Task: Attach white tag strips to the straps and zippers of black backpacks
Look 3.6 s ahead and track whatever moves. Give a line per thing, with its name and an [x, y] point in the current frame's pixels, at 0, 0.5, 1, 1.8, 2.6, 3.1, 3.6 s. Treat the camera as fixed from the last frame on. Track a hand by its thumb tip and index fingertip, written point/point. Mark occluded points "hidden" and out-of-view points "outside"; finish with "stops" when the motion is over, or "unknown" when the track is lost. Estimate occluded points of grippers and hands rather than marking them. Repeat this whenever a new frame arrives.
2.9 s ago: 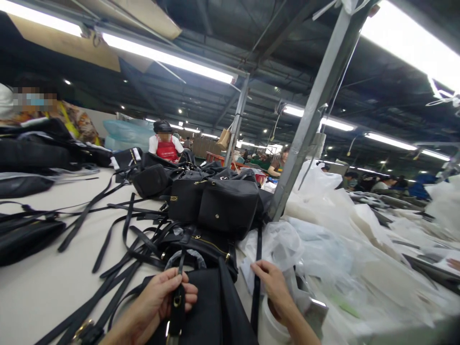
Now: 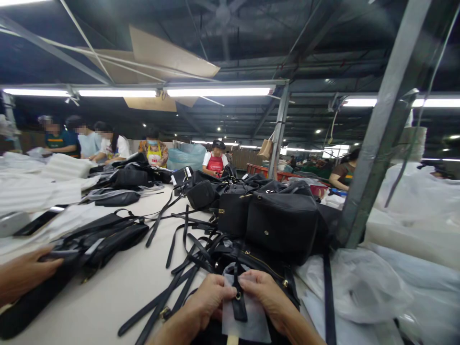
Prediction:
wide translucent white wrapping strip: [244, 310] [242, 308] [241, 304] [242, 305] [242, 299] [245, 301] [256, 283]
left hand: [241, 293]/[237, 294] [236, 295]/[235, 293] [238, 283]/[230, 288] [229, 301]/[226, 296] [225, 296]/[231, 303] [238, 281]/[234, 294] [248, 277]/[252, 277]
right hand: [238, 282]/[240, 285] [234, 277]/[237, 285] [235, 274]/[235, 277] [235, 282]/[237, 268] [236, 271]/[237, 265] [235, 274]/[237, 260] [251, 289]/[262, 273]

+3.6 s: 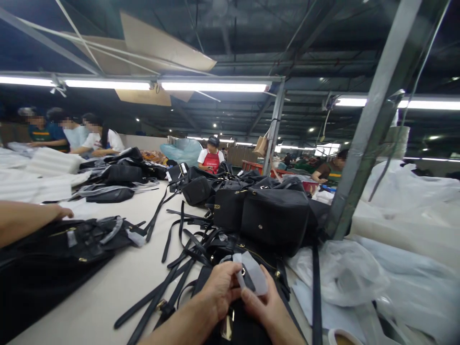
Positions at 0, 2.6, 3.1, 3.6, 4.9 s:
black backpack with gold hardware: [234, 321] hidden [196, 296] [232, 311] [235, 317]
wide translucent white wrapping strip: [249, 273] hidden [228, 278] [232, 292] [233, 297]

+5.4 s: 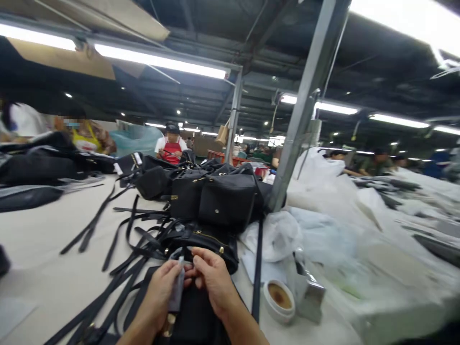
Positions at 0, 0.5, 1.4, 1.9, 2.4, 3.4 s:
black backpack with gold hardware: [190, 314] [199, 299] [186, 300] [184, 298] stops
left hand: [190, 262]/[189, 266] [186, 263]/[190, 264] [187, 257]/[187, 270] [184, 266]/[190, 273] [183, 267]/[186, 270] [185, 259]/[174, 265]
right hand: [192, 255]/[189, 254] [314, 262]/[319, 282] [228, 268]/[237, 281] [187, 267]/[186, 273] [188, 271]/[187, 276] [185, 267]/[187, 265]

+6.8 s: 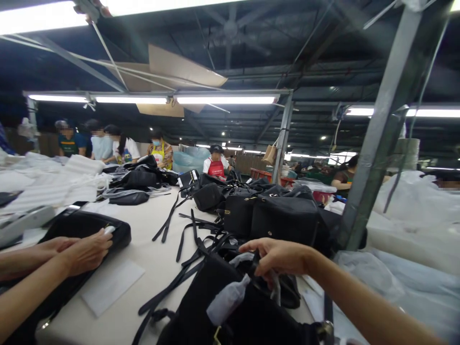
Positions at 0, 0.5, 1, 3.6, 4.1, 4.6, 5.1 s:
black backpack with gold hardware: [230, 311] [228, 261] [220, 258] hidden [230, 255] [233, 262] [231, 263]
small translucent white wrapping strip: hidden hidden hidden hidden [341, 274] [219, 285] [218, 277]
right hand: [255, 274]/[236, 253] [263, 167]/[260, 160] [241, 188]/[239, 179] [329, 288]/[334, 288] [333, 260]/[343, 277] [222, 271]/[222, 290] [210, 280]/[218, 283]

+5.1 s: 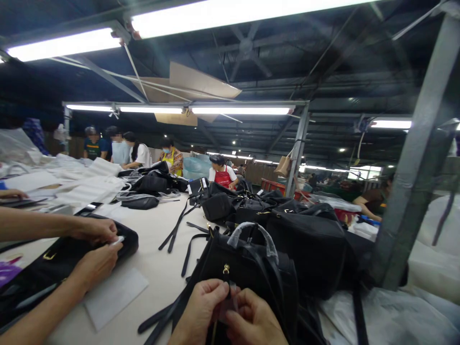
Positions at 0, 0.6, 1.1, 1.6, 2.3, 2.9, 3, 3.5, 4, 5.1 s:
small translucent white wrapping strip: [229, 305] [224, 299] [226, 293] [226, 294] [223, 294] [221, 292] [222, 291] [223, 290] [224, 291] [219, 299]
left hand: [232, 283]/[234, 296] [229, 286]/[224, 301] [229, 283]/[221, 295] [227, 282]/[217, 293] [227, 282]/[224, 284] [224, 278]/[219, 287] [224, 278]/[218, 288] [224, 276]/[222, 290] [222, 283]/[229, 293] [228, 281]/[225, 296]
right hand: [220, 307]/[228, 310] [225, 284]/[226, 304] [229, 280]/[225, 298] [230, 281]/[220, 288] [227, 277]/[220, 296] [227, 278]/[219, 302] [226, 280]/[220, 299] [222, 277]/[224, 295] [224, 278]/[228, 296] [227, 275]/[230, 300]

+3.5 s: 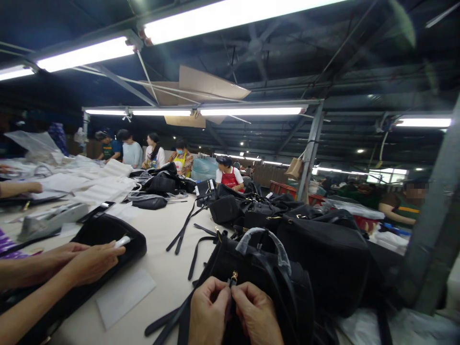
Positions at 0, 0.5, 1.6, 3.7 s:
small translucent white wrapping strip: [231, 299] [233, 300] [227, 309] [233, 300]
left hand: [232, 284]/[230, 299] [230, 291]/[238, 303] [237, 291]/[234, 306] [239, 297]/[237, 310]
right hand: [230, 285]/[232, 305] [232, 286]/[237, 307] [235, 283]/[239, 311] [250, 328]/[256, 343]

